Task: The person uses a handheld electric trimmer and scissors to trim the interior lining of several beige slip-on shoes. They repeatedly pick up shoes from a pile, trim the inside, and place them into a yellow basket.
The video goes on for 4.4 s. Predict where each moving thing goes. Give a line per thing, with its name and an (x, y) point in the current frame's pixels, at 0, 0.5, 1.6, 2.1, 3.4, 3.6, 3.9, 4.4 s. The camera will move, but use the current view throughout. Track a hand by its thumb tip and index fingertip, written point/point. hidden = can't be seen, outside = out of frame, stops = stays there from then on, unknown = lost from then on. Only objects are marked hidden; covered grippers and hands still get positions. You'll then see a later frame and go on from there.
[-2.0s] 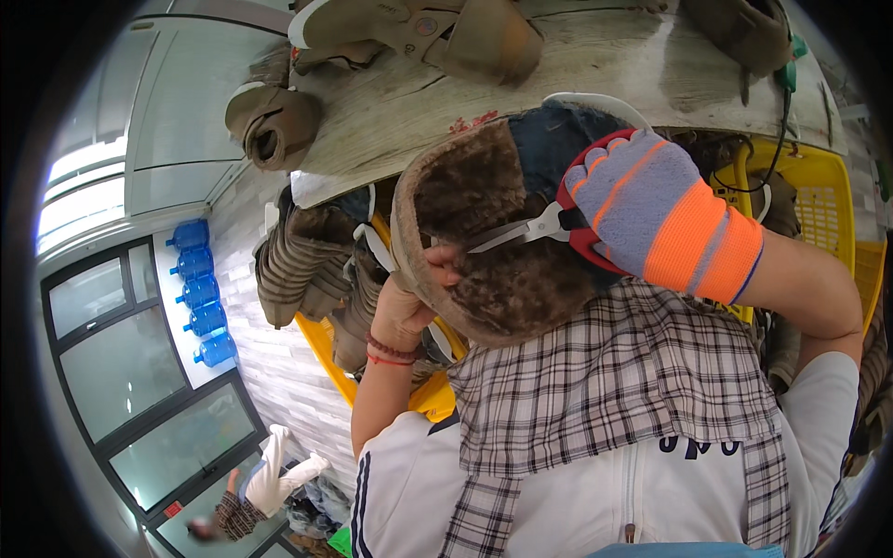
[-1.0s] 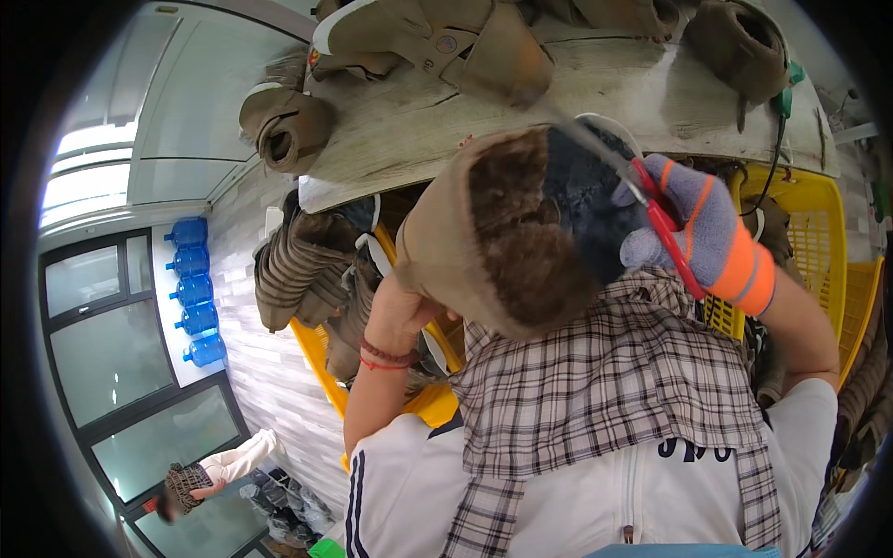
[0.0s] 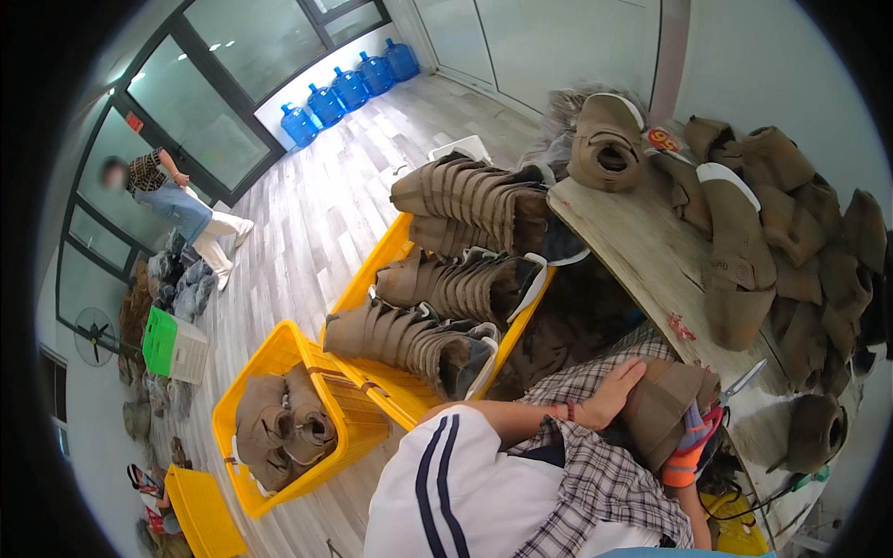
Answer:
red-handled scissors: (720, 405) (726, 430) (731, 399) (666, 369) (694, 348) (713, 335) (719, 344) (725, 353)
beige fur-lined shoe upper: (694, 412) (677, 427) hidden hidden hidden hidden hidden hidden
stack of nested beige shoe uppers: (659, 409) (649, 415) (643, 425) stops
beige fur-lined shoe upper: (607, 144) (607, 144) (611, 271) (633, 341) (670, 328) (684, 323) (690, 333) (695, 335)
left hand: (638, 366)/(642, 360) (585, 225)/(582, 216) (546, 260)/(567, 255) (584, 340)/(600, 331) (622, 322)/(635, 324) (642, 322)/(653, 325) (651, 330)/(660, 335) (657, 332)/(668, 332)
right hand: (687, 402)/(697, 382) (711, 433)/(702, 435) (726, 417)/(748, 400) (677, 389)/(696, 380) (671, 370)/(681, 344) (682, 370)/(690, 333) (686, 374)/(698, 330) (690, 374)/(706, 332)

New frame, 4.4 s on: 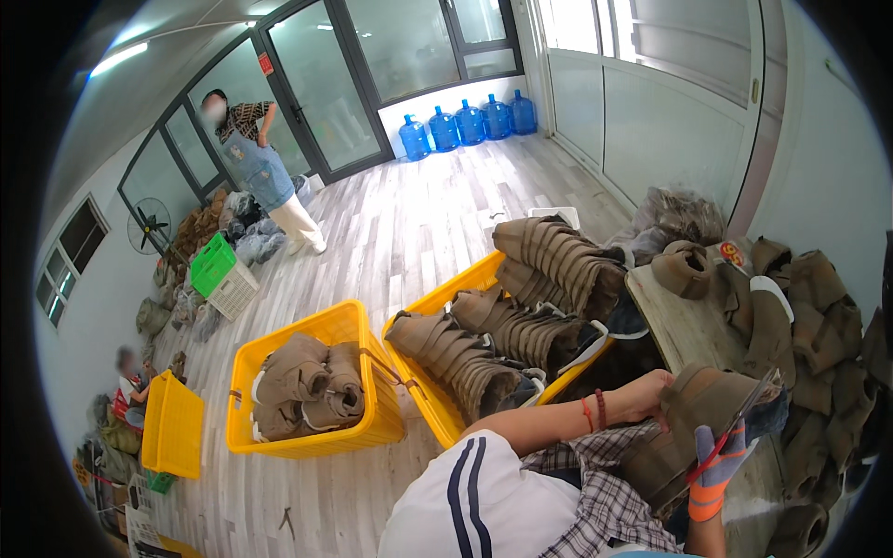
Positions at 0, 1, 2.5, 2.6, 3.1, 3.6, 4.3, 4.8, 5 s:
red-handled scissors: (735, 423) (733, 435) (717, 510) (710, 504) (699, 532) (733, 517) (692, 429) (705, 437) (730, 448)
stack of nested beige shoe uppers: (656, 472) (656, 472) (669, 482) (669, 479) (656, 493) (677, 482) (695, 486) stops
beige fur-lined shoe upper: (714, 412) (714, 416) (689, 515) (686, 510) hidden hidden hidden hidden hidden
beige fur-lined shoe upper: (682, 269) (682, 269) (682, 269) (682, 269) (682, 269) (670, 258) (665, 405) (665, 408) (673, 405)
left hand: (685, 398)/(694, 401) (689, 406)/(697, 405) (656, 429)/(656, 443) (660, 429)/(661, 444) (676, 335)/(681, 318) (644, 257)/(647, 252) (625, 372)/(637, 372) (628, 371)/(642, 372) (638, 370)/(653, 370)
right hand: (704, 434)/(724, 403) (703, 437)/(724, 412) (692, 506)/(701, 500) (687, 499)/(695, 486) (688, 534)/(680, 528) (717, 515)/(727, 505) (696, 450)/(718, 443) (707, 453)/(726, 448) (707, 468)/(741, 454)

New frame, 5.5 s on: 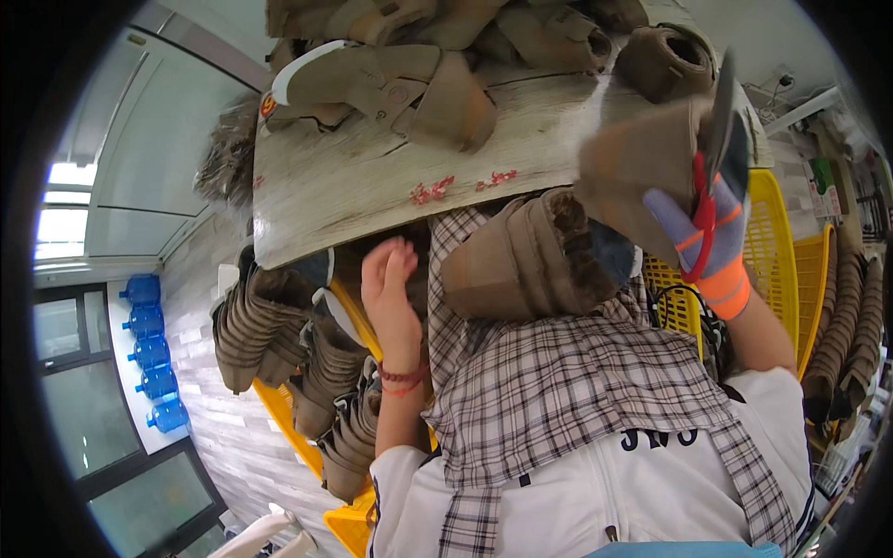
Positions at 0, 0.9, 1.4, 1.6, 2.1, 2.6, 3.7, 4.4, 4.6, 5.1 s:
red-handled scissors: (707, 174) (607, 217) (648, 183) (612, 145) (611, 144) (529, 154) (427, 253) (498, 171) (479, 205) (703, 212)
beige fur-lined shoe upper: (656, 170) (583, 248) hidden hidden hidden hidden hidden hidden hidden hidden
beige fur-lined shoe upper: (303, 4) (303, 4) (303, 4) (303, 4) (295, 0) (276, 166) (379, 209) (396, 194) (491, 126) (685, 233)
left hand: (403, 254)/(406, 240) (452, 194)/(395, 168) (384, 163)/(354, 136) (363, 121)/(332, 106) (263, 15)/(245, 23) (259, 291)/(261, 258) (343, 337)/(340, 303) (346, 324)/(341, 292) (387, 266)/(388, 230) (398, 265)/(413, 263)
right hand: (646, 203)/(659, 154) (608, 239)/(592, 241) (632, 192)/(619, 192) (592, 160)/(592, 152) (592, 163)/(591, 149) (550, 180)/(547, 137) (461, 239)/(453, 213) (525, 198)/(521, 165) (495, 265)/(496, 194) (668, 231)/(680, 201)

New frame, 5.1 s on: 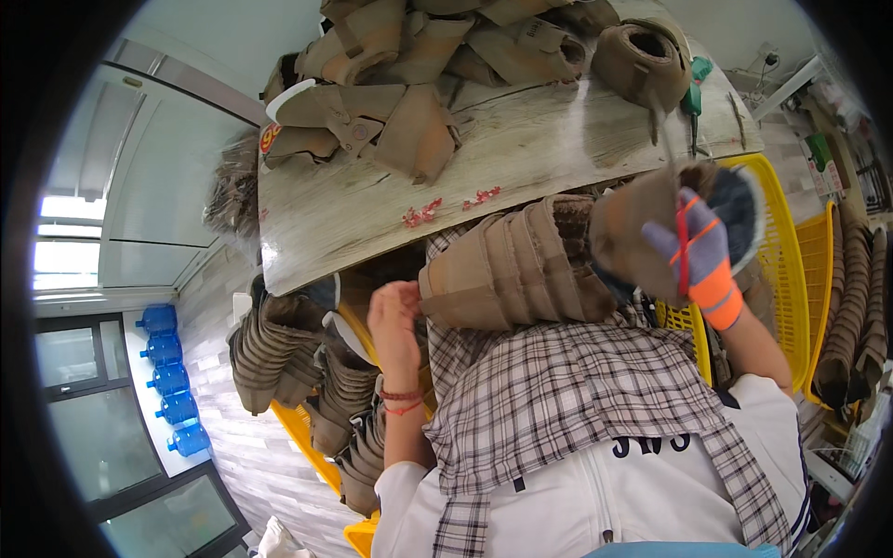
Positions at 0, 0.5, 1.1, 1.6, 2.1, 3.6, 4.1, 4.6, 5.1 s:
red-handled scissors: (679, 206) (570, 221) (640, 215) (567, 143) (531, 126) (568, 118) stops
green electric trimmer: (695, 86) (695, 86) (695, 86) (695, 86) (695, 86) (635, 179) (625, 205) (575, 202) (513, 172)
beige fur-lined shoe upper: (663, 230) (577, 249) hidden hidden hidden hidden hidden hidden hidden
beige fur-lined shoe upper: (301, 144) (301, 144) (301, 144) (293, 146) (272, 248) (395, 169) (402, 176) (356, 163) (310, 148)
left hand: (391, 288)/(406, 285) (433, 285)/(442, 271) (361, 157)/(344, 155) (298, 150)/(308, 142) (258, 282)/(261, 262) (302, 202)/(328, 156) (309, 200)/(339, 158) (288, 244)/(293, 188) (374, 238)/(336, 191)
right hand: (646, 230)/(656, 198) (550, 252)/(544, 230) (638, 221)/(617, 229) (589, 155)/(595, 138) (564, 134)/(572, 129) (644, 226)/(669, 159) (635, 239)/(650, 170) (594, 241)/(600, 158) (554, 233)/(555, 139)

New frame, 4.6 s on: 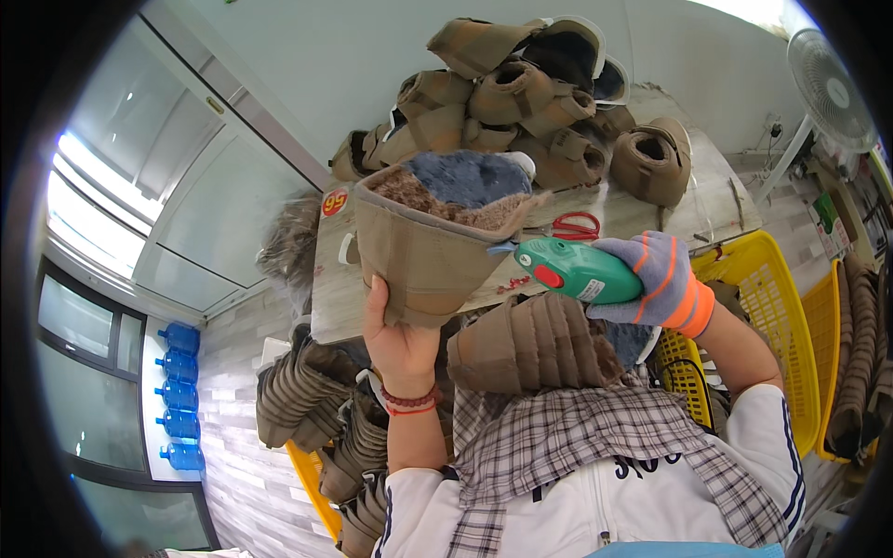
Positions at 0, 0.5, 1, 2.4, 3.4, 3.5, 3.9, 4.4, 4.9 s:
red-handled scissors: (561, 227) (561, 227) (561, 227) (561, 227) (526, 238) (524, 238) (461, 254) (468, 315) (470, 322)
green electric trimmer: (575, 271) (543, 247) (516, 199) (706, 187) (690, 202) stops
beige fur-lined shoe upper: (435, 237) (416, 220) (388, 202) (458, 322) (486, 343) (486, 342) (485, 341) (470, 346) (469, 344)
left hand: (372, 286)/(382, 246) (440, 292)/(418, 255) (463, 262)/(462, 249) (367, 344)/(380, 357) (390, 364)/(414, 355) (391, 365)/(413, 355) (389, 363)/(410, 353) (393, 364)/(411, 360) (392, 363)/(412, 351)
right hand: (597, 309)/(600, 247) (566, 299)/(568, 234) (533, 250)/(545, 196) (701, 200)/(717, 196) (586, 240)/(577, 221) (589, 238)/(583, 218) (571, 244)/(556, 218) (522, 316)/(517, 304) (514, 322)/(511, 310)

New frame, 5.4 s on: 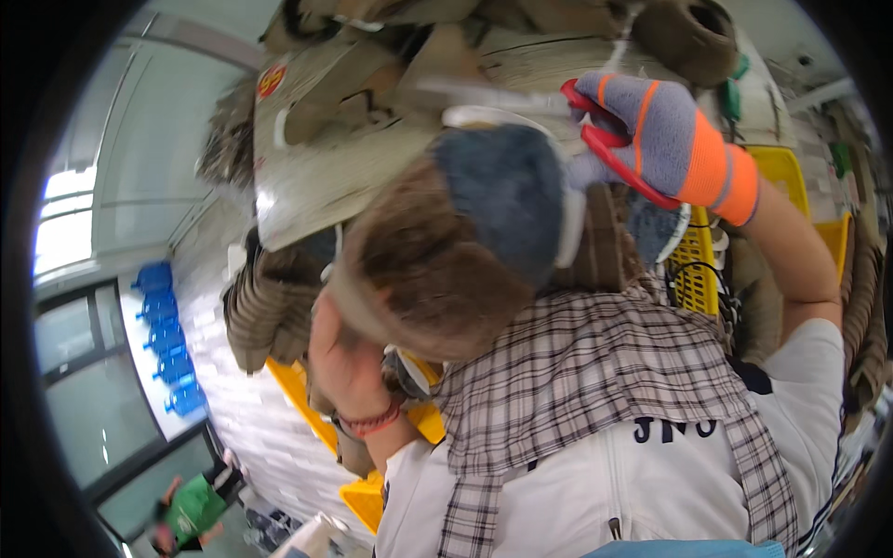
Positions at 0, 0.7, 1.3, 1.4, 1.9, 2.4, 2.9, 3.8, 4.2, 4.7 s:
red-handled scissors: (565, 107) (703, 216) (627, 203) (636, 202) (698, 181) (665, 155) (498, 197) (474, 194) stops
stack of nested beige shoe uppers: (607, 240) (607, 240) (529, 235) (528, 231) (536, 229) (592, 258) stops
beige fur-lined shoe upper: (453, 240) (679, 222) (633, 214) (635, 209) hidden hidden hidden hidden hidden hidden
beige fur-lined shoe upper: (342, 98) (342, 98) (342, 98) (342, 98) (340, 88) (409, 233) (448, 250) (448, 255) stops
left hand: (318, 309)/(336, 278) (401, 235)/(411, 223) (433, 250)/(441, 240) (386, 235)/(400, 247) (290, 97)/(293, 108) (292, 250)/(296, 250) (351, 245)/(349, 253) (355, 249)/(351, 255) stops
right hand: (579, 162)/(572, 115) (657, 223)/(672, 196) (605, 224)/(601, 209) (624, 220)/(612, 219) (679, 187)/(669, 184) (626, 155)/(618, 118) (554, 175)/(548, 146) (540, 167)/(530, 147) (550, 162)/(535, 144) (545, 177)/(531, 152)

